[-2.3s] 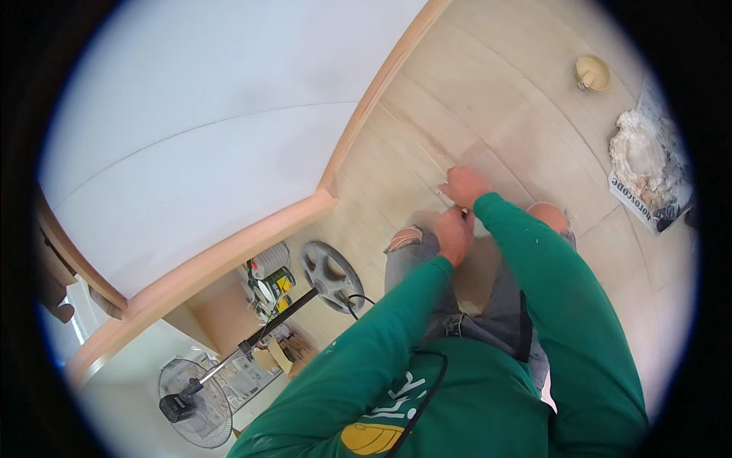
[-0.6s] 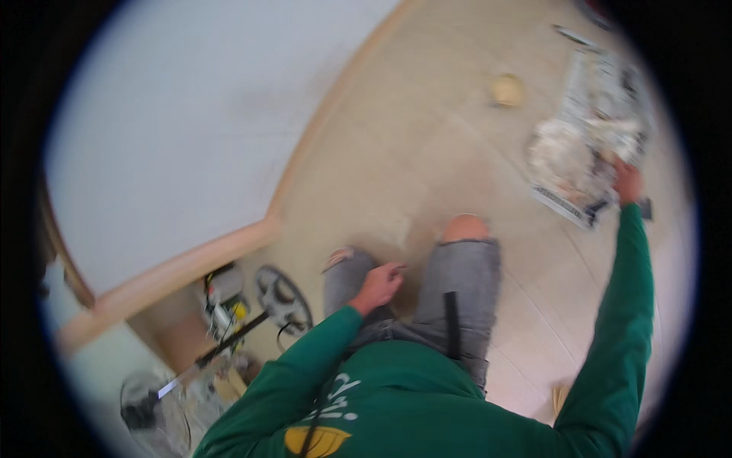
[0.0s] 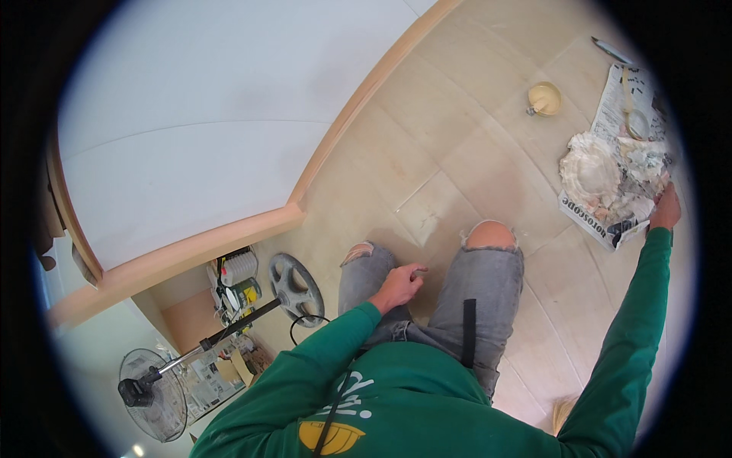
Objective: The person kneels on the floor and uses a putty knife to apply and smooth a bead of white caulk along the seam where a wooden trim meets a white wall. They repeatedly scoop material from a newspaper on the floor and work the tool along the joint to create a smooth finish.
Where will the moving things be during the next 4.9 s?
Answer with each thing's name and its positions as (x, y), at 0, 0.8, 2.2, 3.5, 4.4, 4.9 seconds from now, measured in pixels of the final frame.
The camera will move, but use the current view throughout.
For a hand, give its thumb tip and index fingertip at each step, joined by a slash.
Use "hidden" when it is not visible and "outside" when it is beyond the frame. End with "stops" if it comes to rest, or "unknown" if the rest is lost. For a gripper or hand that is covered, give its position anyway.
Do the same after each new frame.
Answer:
strip of used masking tape: (657, 192) (636, 181) hidden hidden hidden hidden
left hand: (421, 279)/(425, 269) (406, 281)/(409, 273) (335, 148)/(321, 148) (339, 148)/(332, 145) stops
right hand: (669, 183)/(663, 183) (643, 172)/(644, 181) (491, 150)/(487, 126) unknown

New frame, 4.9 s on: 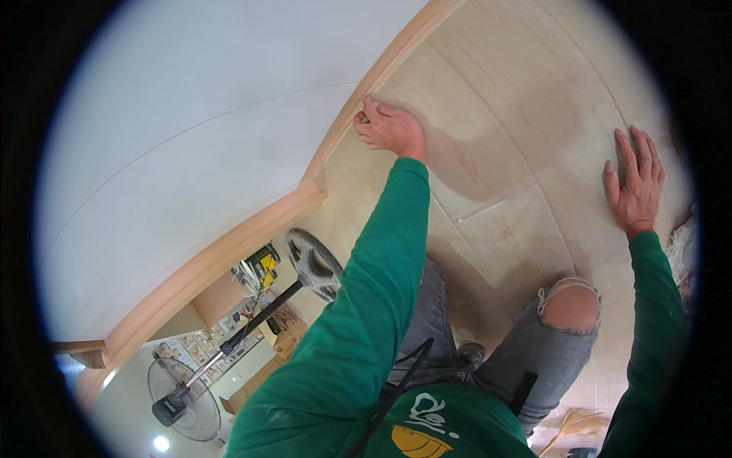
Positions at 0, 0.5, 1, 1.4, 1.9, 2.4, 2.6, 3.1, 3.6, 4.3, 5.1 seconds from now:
strip of used masking tape: hidden hidden hidden hidden (367, 94) (363, 96) (363, 96) (375, 93) (386, 90) (423, 68) (492, 50)
left hand: (378, 106)/(365, 99) (377, 107)/(361, 101) (375, 108)/(361, 103) (372, 105)/(362, 104) (364, 98)/(362, 104) (358, 99)/(361, 100) (359, 99)/(363, 101) (369, 97)/(372, 106) (399, 93)/(397, 100) (462, 85)/(457, 91) (556, 99)/(547, 95)

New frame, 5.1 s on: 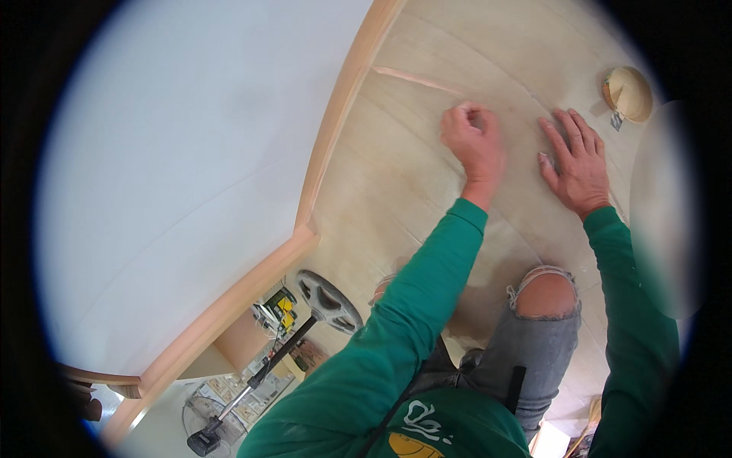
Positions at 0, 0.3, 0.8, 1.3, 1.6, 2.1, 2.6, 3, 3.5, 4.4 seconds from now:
strip of used masking tape: (421, 80) (519, 144) (522, 281) (552, 295) (704, 209) (689, 169) (689, 169) hidden hidden hidden
folded piece of dark sandpaper: hidden hidden hidden (694, 317) (694, 317) (686, 268) (687, 274) (710, 321) (385, 38) (370, 34)
left hand: (482, 108)/(474, 108) (558, 161)/(553, 160) (494, 325)/(493, 319) (520, 353)/(529, 345) (486, 344)/(490, 327) (422, 307)/(409, 283) (404, 296)/(373, 271) (451, 159)/(425, 125) (474, 124)/(439, 82) (471, 122)/(439, 82)
right hand: (549, 156)/(547, 119) (547, 158)/(544, 120) (552, 157)/(555, 127) (590, 336)/(589, 312) (716, 231)/(715, 219) (679, 254)/(684, 260) (685, 282)/(690, 277) (690, 334)/(695, 316) (388, 72)/(397, 46) (378, 63)/(381, 33)

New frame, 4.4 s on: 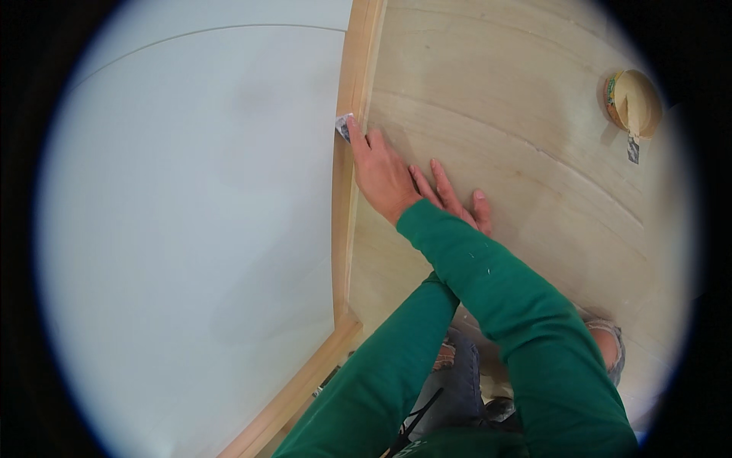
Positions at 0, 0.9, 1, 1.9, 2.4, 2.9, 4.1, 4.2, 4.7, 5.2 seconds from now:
folded piece of dark sandpaper: (344, 127) (344, 118) (344, 125) (346, 93) (349, 120) (351, 41) outside outside outside outside
right hand: (364, 155)/(356, 120) (369, 147)/(356, 113) (370, 151)/(356, 119) (369, 120)/(357, 89) (373, 141)/(357, 110) (378, 63)/(366, 34) (382, 21)/outside (384, 15)/outside (382, 19)/outside outside

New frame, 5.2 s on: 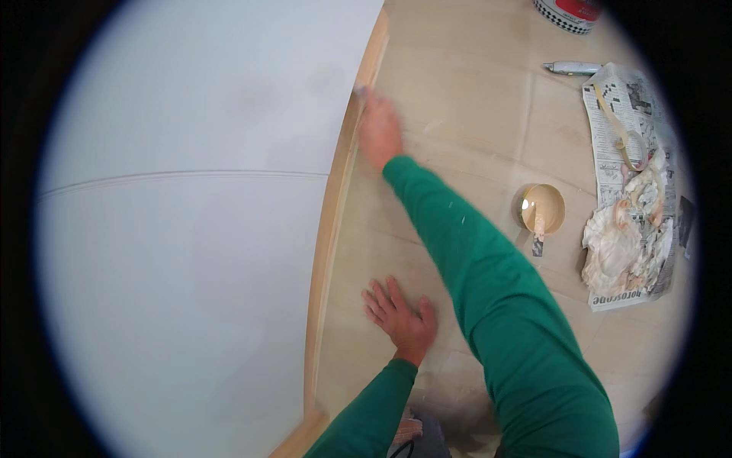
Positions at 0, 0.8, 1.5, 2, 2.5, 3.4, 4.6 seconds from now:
folded piece of dark sandpaper: (361, 93) (366, 56) (370, 46) (414, 141) (459, 276) hidden (314, 322)
left hand: (422, 300)/(386, 279) (427, 161)/(396, 128) (429, 162)/(399, 126) (432, 162)/(403, 127) (418, 148)/(400, 121) (404, 356)/(378, 337) (390, 388)/(357, 375)
right hand: (370, 112)/(369, 94) (377, 67)/(376, 55) (381, 52)/(377, 42) (401, 28)/(402, 21) (456, 270)/(457, 253) (468, 226)/(472, 208) (325, 333)/(320, 315)

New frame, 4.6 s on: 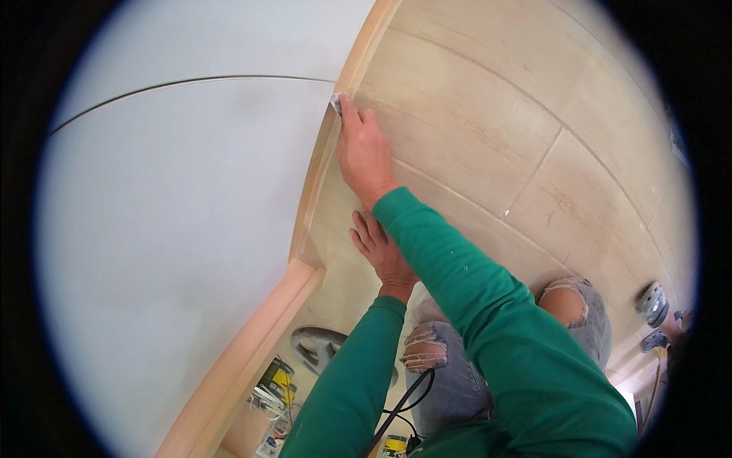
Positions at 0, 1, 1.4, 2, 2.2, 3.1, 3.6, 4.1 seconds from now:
folded piece of dark sandpaper: (336, 104) (345, 76) (361, 41) (379, 35) (322, 182) (310, 191) (315, 172) (316, 158)
right hand: (349, 123)/(347, 93) (359, 91)/(359, 65) (374, 55)/(372, 36) (381, 54)/(380, 57) (327, 193)/(334, 171) (310, 199)/(316, 171) (314, 186)/(322, 156) (314, 180)/(321, 151)

